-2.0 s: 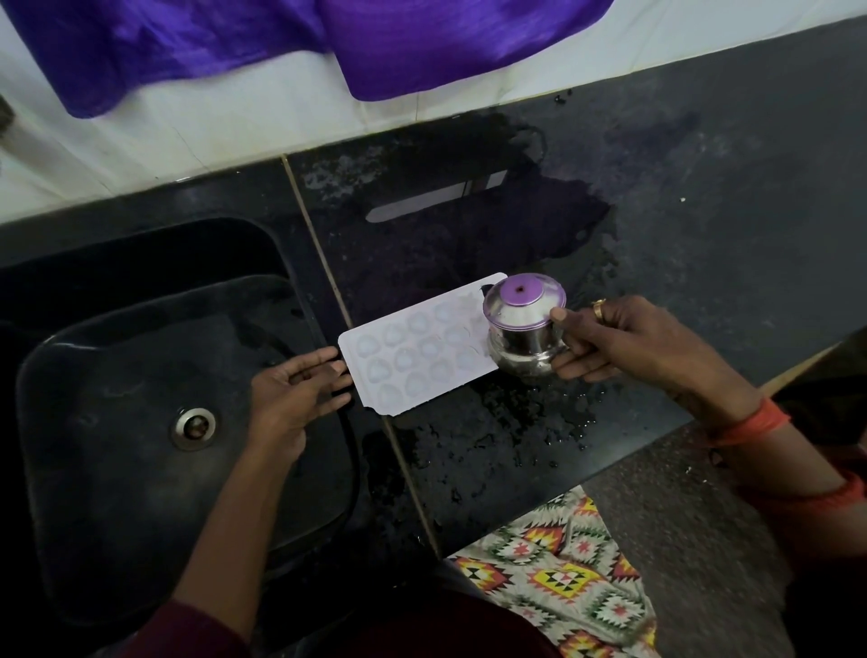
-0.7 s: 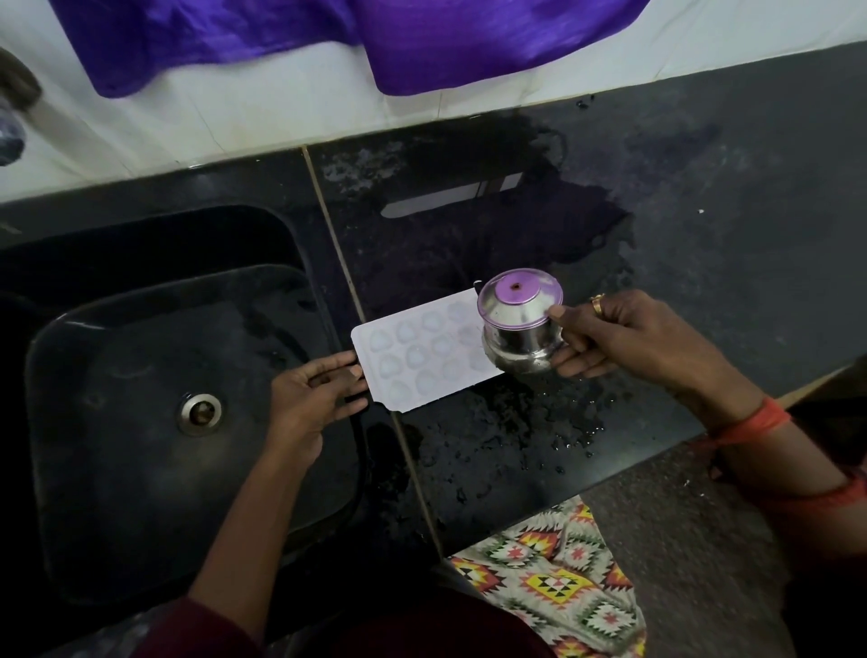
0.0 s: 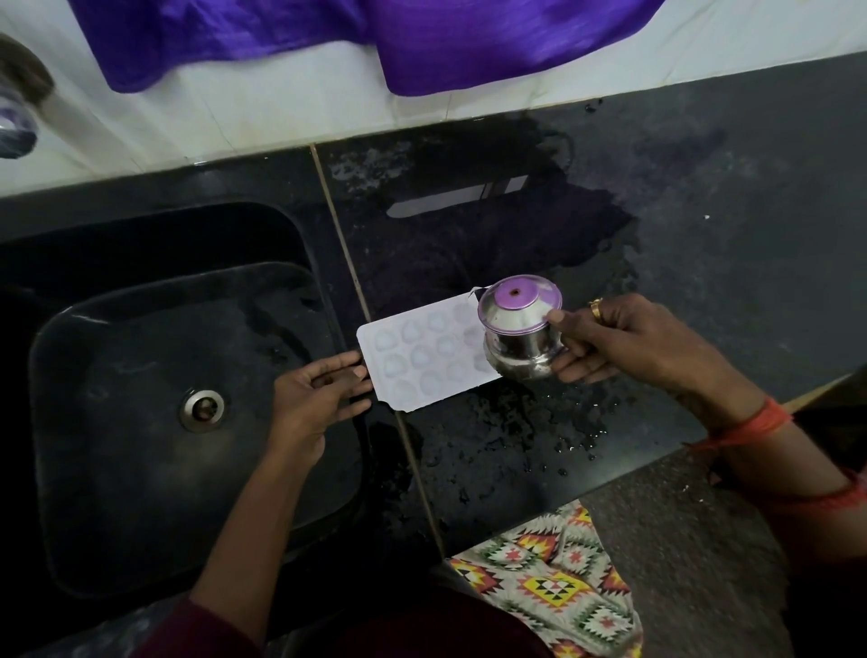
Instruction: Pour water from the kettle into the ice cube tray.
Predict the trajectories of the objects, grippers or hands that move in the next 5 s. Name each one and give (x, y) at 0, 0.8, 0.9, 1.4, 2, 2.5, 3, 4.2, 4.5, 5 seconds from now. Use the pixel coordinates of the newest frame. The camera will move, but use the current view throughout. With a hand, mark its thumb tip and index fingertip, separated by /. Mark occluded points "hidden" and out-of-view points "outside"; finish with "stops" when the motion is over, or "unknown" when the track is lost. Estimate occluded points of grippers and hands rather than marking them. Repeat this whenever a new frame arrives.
small steel kettle with lid: (522, 326) (528, 329) (528, 330) (530, 325) (540, 344) (540, 358) (540, 360) (554, 377) (552, 385) (552, 391)
right hand: (546, 312)/(562, 354) (556, 313)/(561, 357) (558, 315)/(566, 356) (562, 317)/(567, 358) (570, 333)/(578, 381) (574, 353)/(567, 387) (573, 354)/(564, 386) (592, 377)/(586, 416) (588, 382)/(599, 430) (590, 388)/(585, 429)

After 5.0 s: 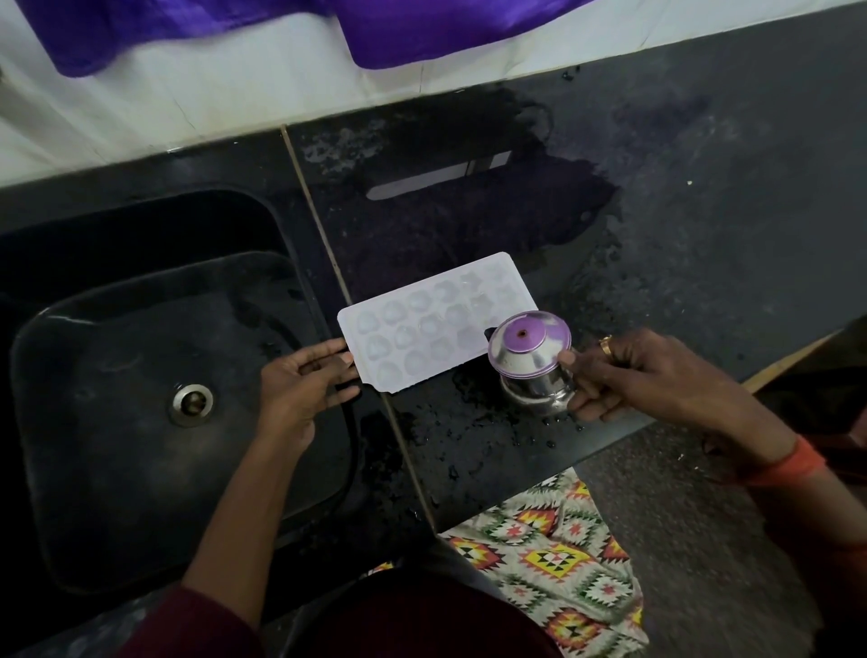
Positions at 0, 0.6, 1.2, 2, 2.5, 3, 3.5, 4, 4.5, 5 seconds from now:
small steel kettle with lid: (531, 361) (533, 354) (509, 361) (506, 366) (508, 359) (495, 334) (495, 337) (494, 337) (494, 332) (486, 307)
right hand: (567, 355)/(565, 397) (569, 355)/(567, 392) (541, 358)/(552, 398) (535, 363)/(547, 400) (543, 357)/(547, 397) (528, 326)/(532, 372) (517, 326)/(528, 370) (516, 325)/(537, 372) (522, 315)/(551, 363) (518, 290)/(555, 341)

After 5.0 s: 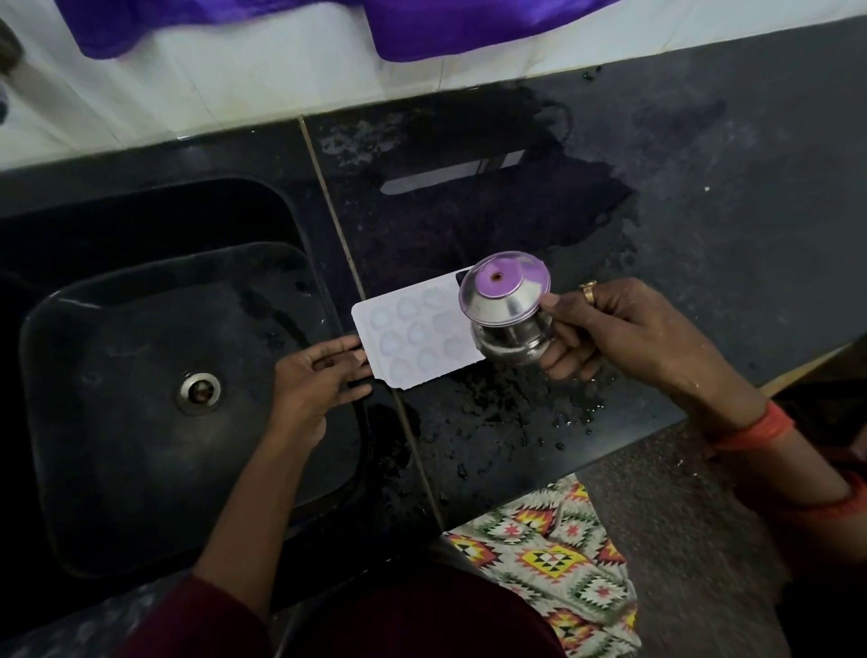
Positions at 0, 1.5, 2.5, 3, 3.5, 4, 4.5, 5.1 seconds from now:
small steel kettle with lid: (507, 307) (497, 303) (474, 309) (475, 311) (472, 312) (483, 317) (480, 344) (481, 344)
right hand: (540, 291)/(576, 343) (519, 285)/(538, 336) (493, 295)/(514, 342) (494, 297)/(515, 341) (494, 298)/(512, 346) (512, 305)/(531, 357) (500, 334)/(527, 377) (500, 334)/(528, 377)

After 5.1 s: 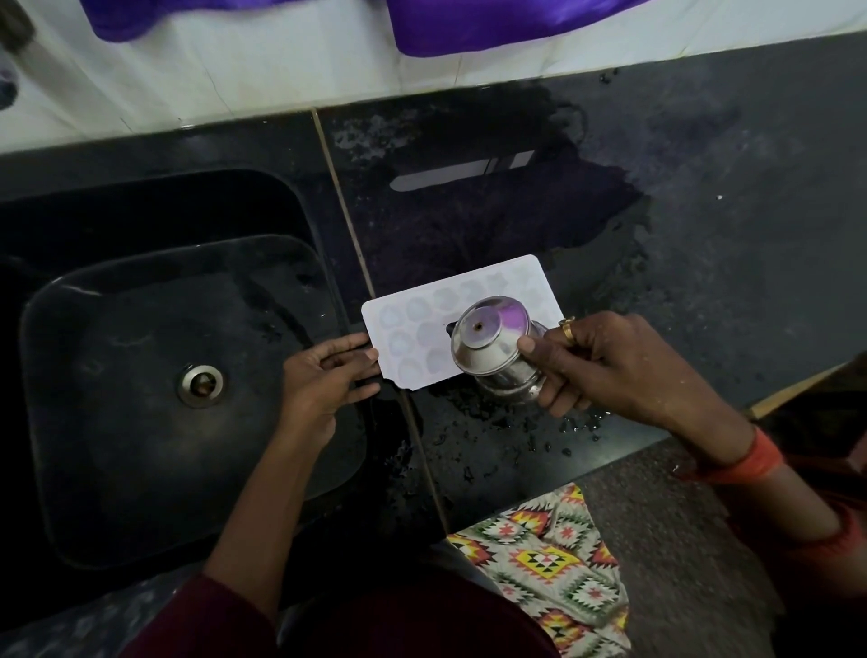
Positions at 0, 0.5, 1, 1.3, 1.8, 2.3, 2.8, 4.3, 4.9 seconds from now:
small steel kettle with lid: (497, 349) (499, 348) (509, 363) (505, 375) (508, 377) (509, 376) (488, 379) (489, 380) (473, 344)
right hand: (518, 340)/(543, 383) (527, 338)/(547, 388) (542, 358)/(553, 404) (533, 369)/(559, 416) (535, 372)/(563, 420) (535, 371)/(561, 415) (515, 376)/(544, 421) (514, 375)/(547, 422) (493, 341)/(528, 385)

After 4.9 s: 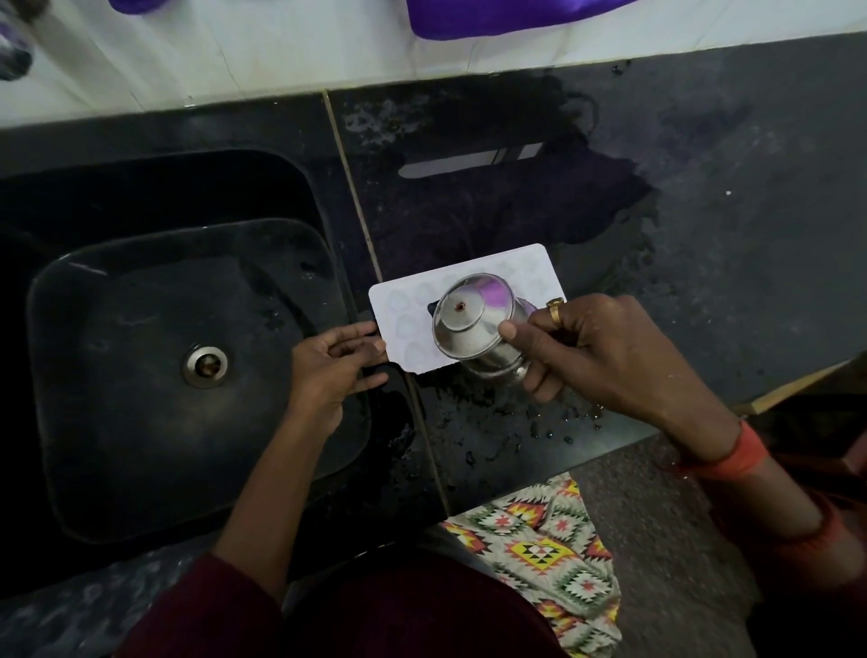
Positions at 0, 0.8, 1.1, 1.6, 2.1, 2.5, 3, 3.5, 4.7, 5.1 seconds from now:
small steel kettle with lid: (482, 326) (481, 321) (480, 322) (474, 297) (468, 290) (469, 292) (468, 290) (464, 272) (450, 194) (440, 188)
right hand: (503, 323)/(535, 368) (499, 317)/(527, 361) (501, 319)/(529, 363) (498, 290)/(522, 338) (485, 281)/(508, 322) (484, 285)/(508, 322) (483, 282)/(505, 317) (500, 252)/(519, 310) (470, 204)/(464, 241) (461, 199)/(452, 233)

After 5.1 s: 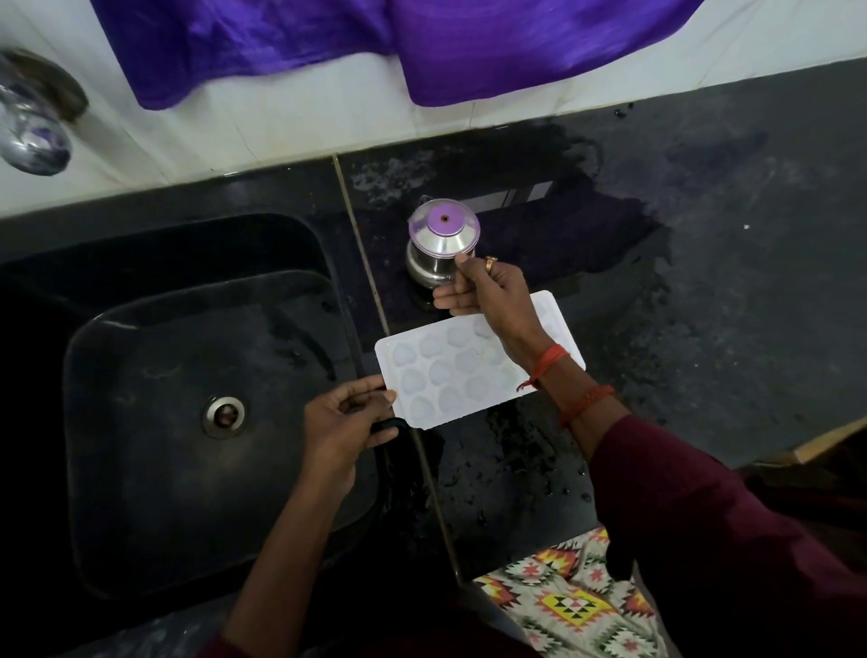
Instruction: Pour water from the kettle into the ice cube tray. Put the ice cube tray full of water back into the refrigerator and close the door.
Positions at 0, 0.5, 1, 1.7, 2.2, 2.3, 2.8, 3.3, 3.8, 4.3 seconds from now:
small steel kettle with lid: (442, 243) (437, 225) stops
white plastic ice cube tray: (478, 360) (478, 360) (478, 360) (478, 359) (473, 356) (473, 358) (453, 358) (406, 368) (314, 394) (208, 432)
left hand: (393, 395)/(388, 383) (392, 396)/(387, 382) (393, 394)/(388, 382) (382, 374)/(382, 366) (377, 356)/(378, 354) (376, 355)/(375, 354) (352, 351)/(351, 351) (293, 352)/(303, 369) (187, 387)/(204, 405) (59, 441)/(82, 456)
right hand: (461, 255)/(453, 288) (456, 237)/(458, 253) (580, 294)/(578, 296) (570, 313)/(562, 315) (562, 305)/(562, 317) (561, 305)/(561, 319) (547, 306)/(546, 326) (508, 310)/(508, 326) (417, 322)/(423, 337) (315, 345)/(329, 362)

